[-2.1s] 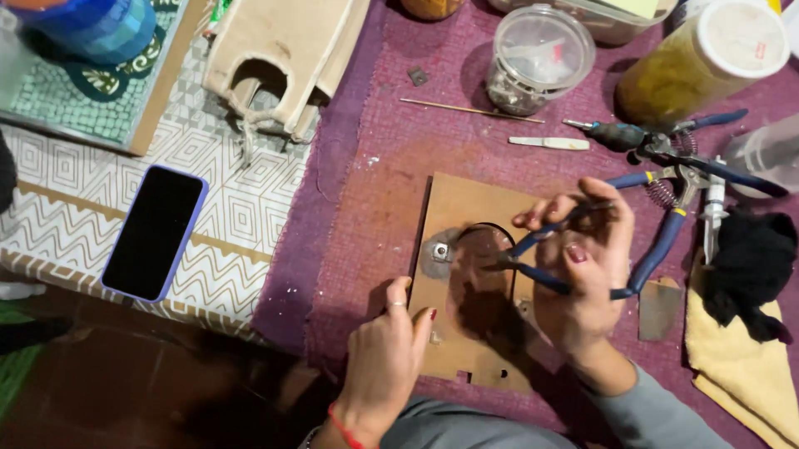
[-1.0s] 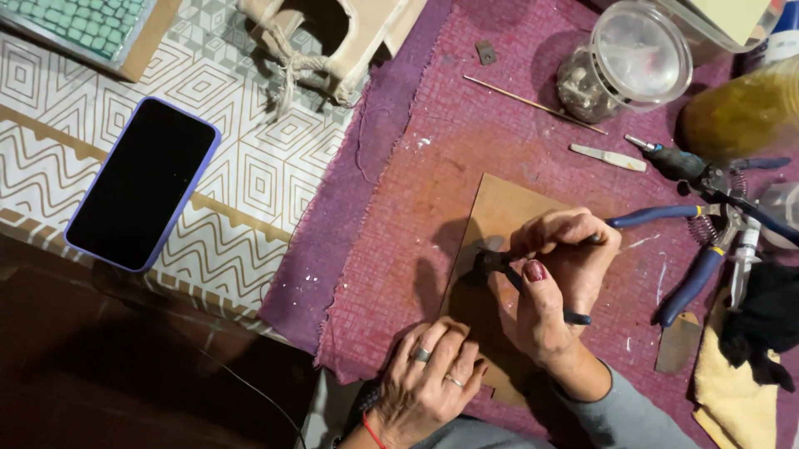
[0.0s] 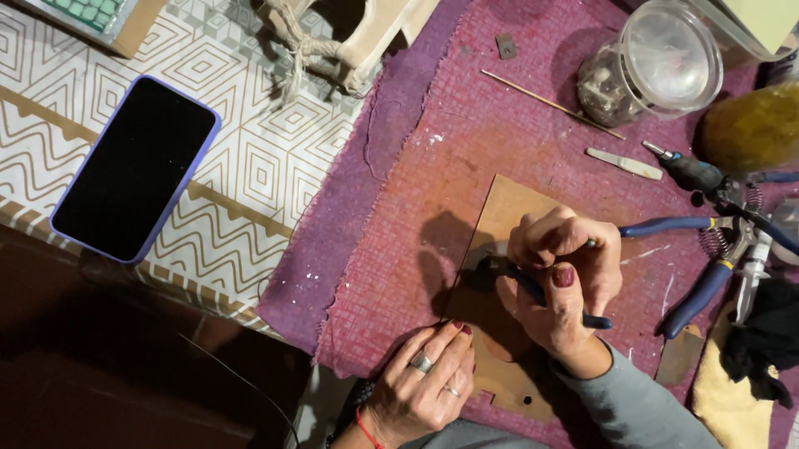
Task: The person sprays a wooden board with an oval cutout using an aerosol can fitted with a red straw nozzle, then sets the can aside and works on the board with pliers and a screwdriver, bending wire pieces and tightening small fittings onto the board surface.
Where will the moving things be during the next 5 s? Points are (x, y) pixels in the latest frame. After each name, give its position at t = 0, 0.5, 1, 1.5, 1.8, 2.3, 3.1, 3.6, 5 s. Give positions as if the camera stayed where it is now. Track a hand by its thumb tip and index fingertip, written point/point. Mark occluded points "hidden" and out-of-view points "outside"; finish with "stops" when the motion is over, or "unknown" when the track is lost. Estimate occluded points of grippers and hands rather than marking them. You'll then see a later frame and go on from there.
small blue-handled pliers: (524, 277) (515, 279) (511, 278) (540, 285) (589, 290) (540, 285) (506, 283) (529, 295) (505, 270)
left hand: (470, 358)/(470, 350) (467, 354)/(467, 353) (465, 351)/(467, 350) (465, 354)/(464, 354) (465, 359)/(468, 350) (467, 357)/(463, 365) (462, 357)/(464, 349) stops
right hand: (560, 267)/(560, 251) (527, 279)/(551, 275) (532, 288)/(547, 276) (555, 288)/(544, 299) (669, 318)/(693, 257) (568, 287)/(629, 259) (512, 273)/(578, 263) (561, 304)/(607, 297) (519, 248)/(582, 250)

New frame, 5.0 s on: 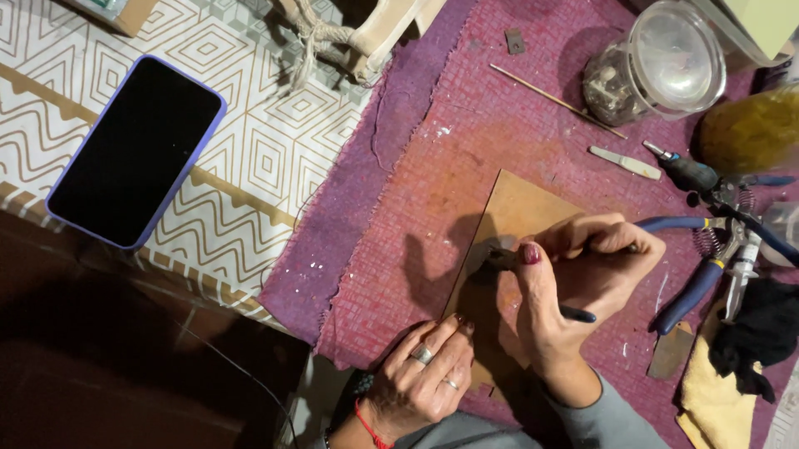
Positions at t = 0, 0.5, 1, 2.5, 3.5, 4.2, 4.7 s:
brown board with oval cutout: (526, 292) (526, 297) (524, 294) (527, 306) (526, 318) (522, 306) (521, 309)
small blue-handled pliers: (522, 267) (527, 276) (527, 274) (555, 295) (534, 303) (534, 286) (522, 307)
left hand: (468, 350)/(470, 348) (465, 346)/(468, 346) (465, 347)/(466, 350) (528, 289)/(536, 250) (469, 246)/(532, 216) (440, 243)/(486, 222) (447, 245)/(481, 224)
right hand: (537, 245)/(602, 250) (549, 268)/(601, 258) (543, 276)/(597, 259) (546, 319)/(552, 239) (629, 281)/(592, 261) (592, 262)/(572, 249) (545, 305)/(522, 290)

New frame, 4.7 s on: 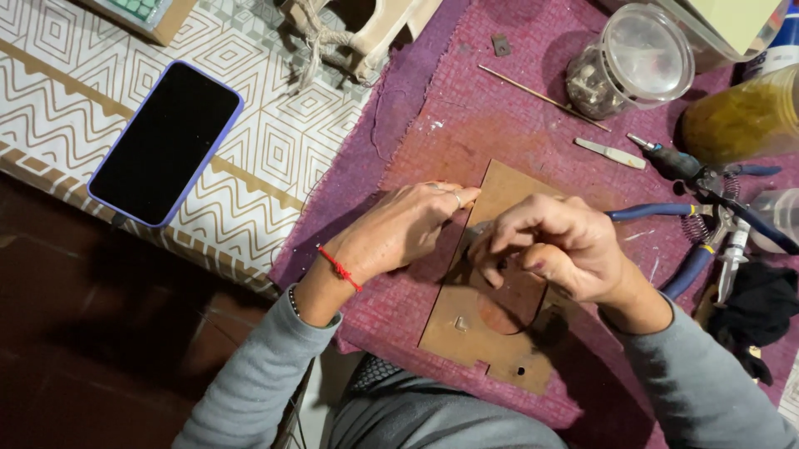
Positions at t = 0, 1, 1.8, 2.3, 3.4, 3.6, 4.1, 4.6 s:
brown board with oval cutout: (512, 276) (532, 272) (545, 290) (546, 305) (542, 240) (537, 234) (516, 218) (507, 221)
small blue-handled pliers: (504, 257) (616, 260) (718, 325) outside (712, 303) (643, 308) (536, 277) (513, 267)
left hand: (442, 221)/(472, 201) (464, 283)/(468, 240) (512, 381)/(522, 345) (498, 395)/(515, 361) (624, 340)/(616, 291) (542, 336)/(549, 321) (421, 259)/(424, 227) (451, 282)/(445, 236)
right hand: (523, 251)/(505, 243) outside/(729, 265) outside outside outside outside/(782, 367) (665, 299)/(615, 327) (602, 281)/(598, 253)

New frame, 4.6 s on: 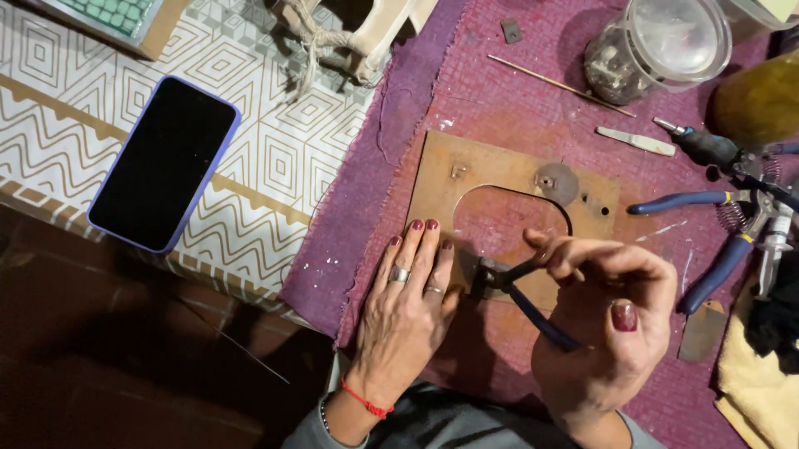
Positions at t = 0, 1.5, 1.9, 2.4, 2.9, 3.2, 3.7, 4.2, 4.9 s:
brown board with oval cutout: (512, 226) (502, 223) (502, 222) (502, 224) (509, 221) (511, 226) (521, 233) (527, 238) (536, 241)
small blue-handled pliers: (518, 287) (518, 300) (518, 297) (522, 294) (556, 374) (533, 391) (653, 341) (657, 350) (657, 350)
left hand: (455, 291)/(447, 243) (451, 286)/(440, 238) (450, 287)/(440, 236) (445, 284)/(438, 238) (462, 291)/(447, 240) (478, 304)/(482, 249) (492, 305)/(496, 272) (485, 297)/(501, 269) (491, 316)/(504, 267)
right hand: (617, 306)/(612, 269) (582, 322)/(553, 320) (582, 322)/(552, 321) (615, 313)/(579, 332) (573, 424)/(563, 445) outside (571, 354)/(578, 343) (564, 341)/(583, 319) (574, 348)/(588, 323)

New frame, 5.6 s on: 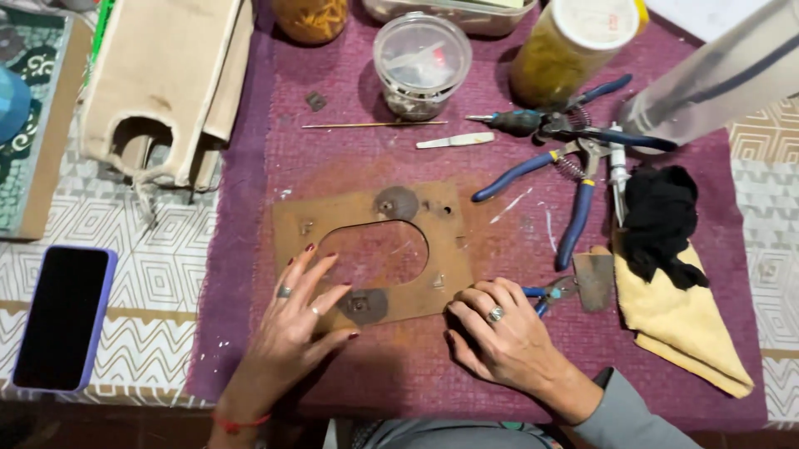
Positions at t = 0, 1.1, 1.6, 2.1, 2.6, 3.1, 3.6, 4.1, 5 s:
brown board with oval cutout: (373, 254) (359, 271) (353, 262) (352, 269) (350, 268) (350, 261) stops
small blue-handled pliers: (541, 297) (541, 297) (538, 301) (495, 303) stops
left hand: (357, 335)/(347, 288) (405, 319)/(374, 314) (416, 324)/(380, 287) (383, 309)/(390, 289) (377, 303)/(383, 295) (380, 291)/(385, 283) (375, 288)/(383, 279) (387, 296)/(387, 284) (371, 289)/(380, 282)
right hand: (451, 328)/(448, 304) (453, 345)/(447, 321) (471, 362)/(471, 340) (432, 387)/(424, 369) (431, 387)/(421, 368) (428, 375)/(420, 356) stops

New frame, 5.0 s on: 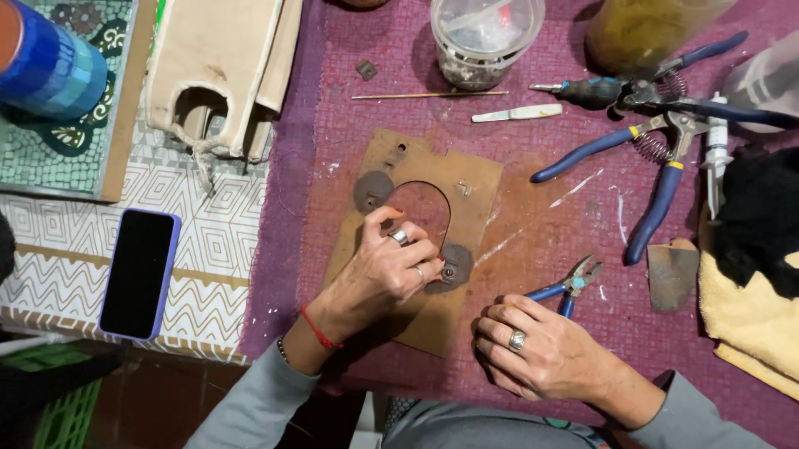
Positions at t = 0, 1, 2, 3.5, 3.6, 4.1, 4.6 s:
small blue-handled pliers: (562, 294) (613, 324) (417, 218) (409, 234) (411, 241) hidden hidden
left hand: (429, 271)/(439, 264) (475, 343)/(431, 293) (463, 363)/(465, 332) (459, 358)/(464, 328) (460, 358)/(463, 328) (458, 358)/(460, 330) (457, 357)/(455, 331)
right hand: (485, 360)/(476, 339) (619, 330)/(573, 310) (370, 120)/(373, 156) (329, 152)/(354, 189) (317, 171)/(344, 210) (322, 221)/(361, 241) (362, 262)/(398, 280)

